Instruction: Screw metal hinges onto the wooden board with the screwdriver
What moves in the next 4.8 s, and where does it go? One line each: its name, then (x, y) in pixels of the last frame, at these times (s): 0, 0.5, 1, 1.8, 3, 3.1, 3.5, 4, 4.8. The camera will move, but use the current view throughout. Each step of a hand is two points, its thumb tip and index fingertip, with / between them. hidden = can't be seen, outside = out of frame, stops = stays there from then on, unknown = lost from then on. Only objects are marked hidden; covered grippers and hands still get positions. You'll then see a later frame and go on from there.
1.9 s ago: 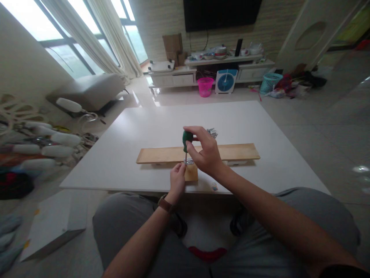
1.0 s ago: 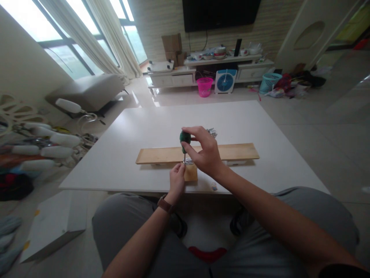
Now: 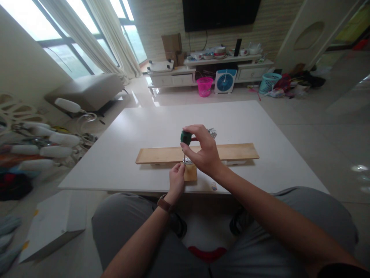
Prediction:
green-handled screwdriver: (186, 142) (186, 142) (186, 142) (187, 157) (185, 161) (185, 161) (202, 152) (209, 167) (207, 170)
left hand: (186, 163)/(187, 167) (186, 163)/(187, 168) (186, 164)/(187, 168) (186, 163)/(187, 167) (186, 165)/(186, 170) (186, 165)/(186, 170) (186, 165)/(187, 168) (186, 166)/(187, 168) (183, 176)/(182, 175)
right hand: (185, 143)/(181, 132) (182, 143)/(181, 133) (185, 144)/(181, 133) (183, 160)/(187, 160) (184, 163)/(185, 163) (184, 163)/(184, 163) (203, 156)/(201, 156) (214, 169)/(210, 170) (211, 170)/(207, 172)

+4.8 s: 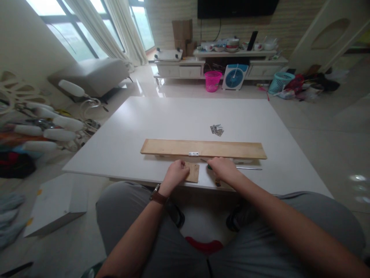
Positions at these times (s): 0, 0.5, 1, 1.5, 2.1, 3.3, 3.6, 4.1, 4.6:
green-handled screwdriver: (212, 166) (215, 162) (241, 123) (242, 142) (241, 148) (229, 117) (223, 125) (218, 128) (218, 130)
long wooden board: (203, 149) (203, 149) (204, 149) (205, 149) (202, 147) (216, 144) stops
left hand: (187, 170)/(186, 169) (179, 161)/(180, 164) (175, 157)/(178, 137) (162, 157)/(171, 141) (164, 154)/(172, 140) (207, 143)/(212, 140) (211, 145)/(216, 144) (209, 147)/(214, 147) (209, 147)/(212, 150)
right hand: (216, 167)/(212, 168) (212, 167)/(213, 165) (235, 125)/(228, 122) (238, 155)/(237, 143) (242, 159)/(230, 144) (228, 112)/(234, 103) (224, 124)/(225, 112) (217, 130)/(218, 117) (218, 132)/(220, 119)

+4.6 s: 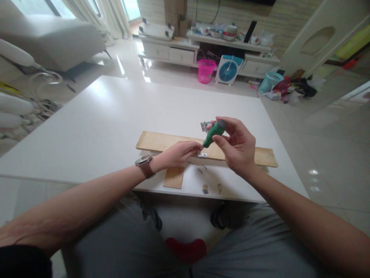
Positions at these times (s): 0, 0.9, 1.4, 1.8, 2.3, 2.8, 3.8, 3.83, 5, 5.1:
green-handled screwdriver: (212, 135) (212, 135) (208, 133) (210, 131) (209, 130) (210, 130) (208, 130) stops
left hand: (199, 152)/(202, 154) (196, 147)/(200, 145) (206, 138)/(211, 132) (211, 140)/(210, 138) (211, 143)/(212, 137) (210, 144)/(210, 142) (206, 148)/(205, 148) (206, 148)/(205, 148) (208, 143)/(211, 141) (208, 143)/(209, 141)
right hand: (211, 137)/(215, 120) (212, 138)/(216, 120) (209, 133)/(209, 117) (205, 137)/(209, 120) (209, 135)/(211, 114) (206, 137)/(211, 117) (202, 140)/(208, 125) (201, 141)/(208, 125) (207, 136)/(210, 121) (203, 139)/(211, 121)

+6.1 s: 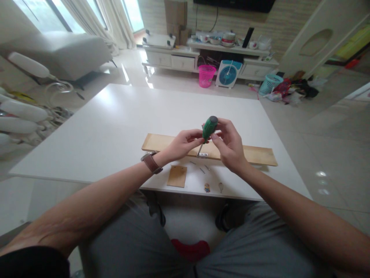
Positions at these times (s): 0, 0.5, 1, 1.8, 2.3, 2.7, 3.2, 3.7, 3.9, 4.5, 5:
left hand: (208, 142)/(210, 140) (210, 143)/(210, 142) (209, 143)/(209, 142) (210, 145)/(211, 140) (210, 146)/(208, 139) (209, 144)/(203, 140) (210, 146)/(206, 140) (207, 147)/(203, 150) stops
right hand: (208, 135)/(210, 122) (209, 135)/(211, 121) (207, 138)/(210, 121) (205, 138)/(209, 124) (204, 140)/(208, 128) (202, 139)/(207, 127) (201, 139)/(206, 130) (200, 140)/(208, 131) (199, 139)/(208, 132) (198, 140)/(209, 128) (199, 141)/(208, 127)

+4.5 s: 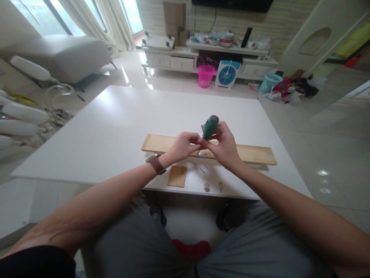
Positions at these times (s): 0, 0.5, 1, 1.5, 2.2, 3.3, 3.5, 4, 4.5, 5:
left hand: (208, 146)/(199, 148) (207, 144)/(201, 147) (207, 144)/(206, 146) (208, 146)/(208, 147) (208, 146)/(207, 148) (209, 146)/(201, 147) (207, 146)/(207, 147) stops

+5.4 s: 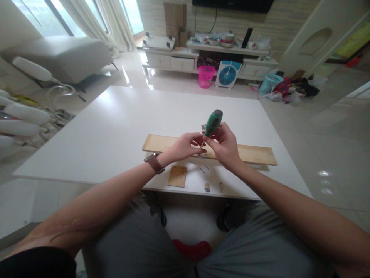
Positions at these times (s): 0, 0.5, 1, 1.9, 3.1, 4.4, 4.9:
green-handled screwdriver: (212, 125) (226, 119) stops
left hand: (205, 151)/(205, 148) (198, 153)/(202, 154) (199, 153)/(199, 157) (203, 153)/(197, 152) stops
right hand: (201, 137)/(208, 129) (212, 130)/(221, 121) (212, 132)/(222, 124) stops

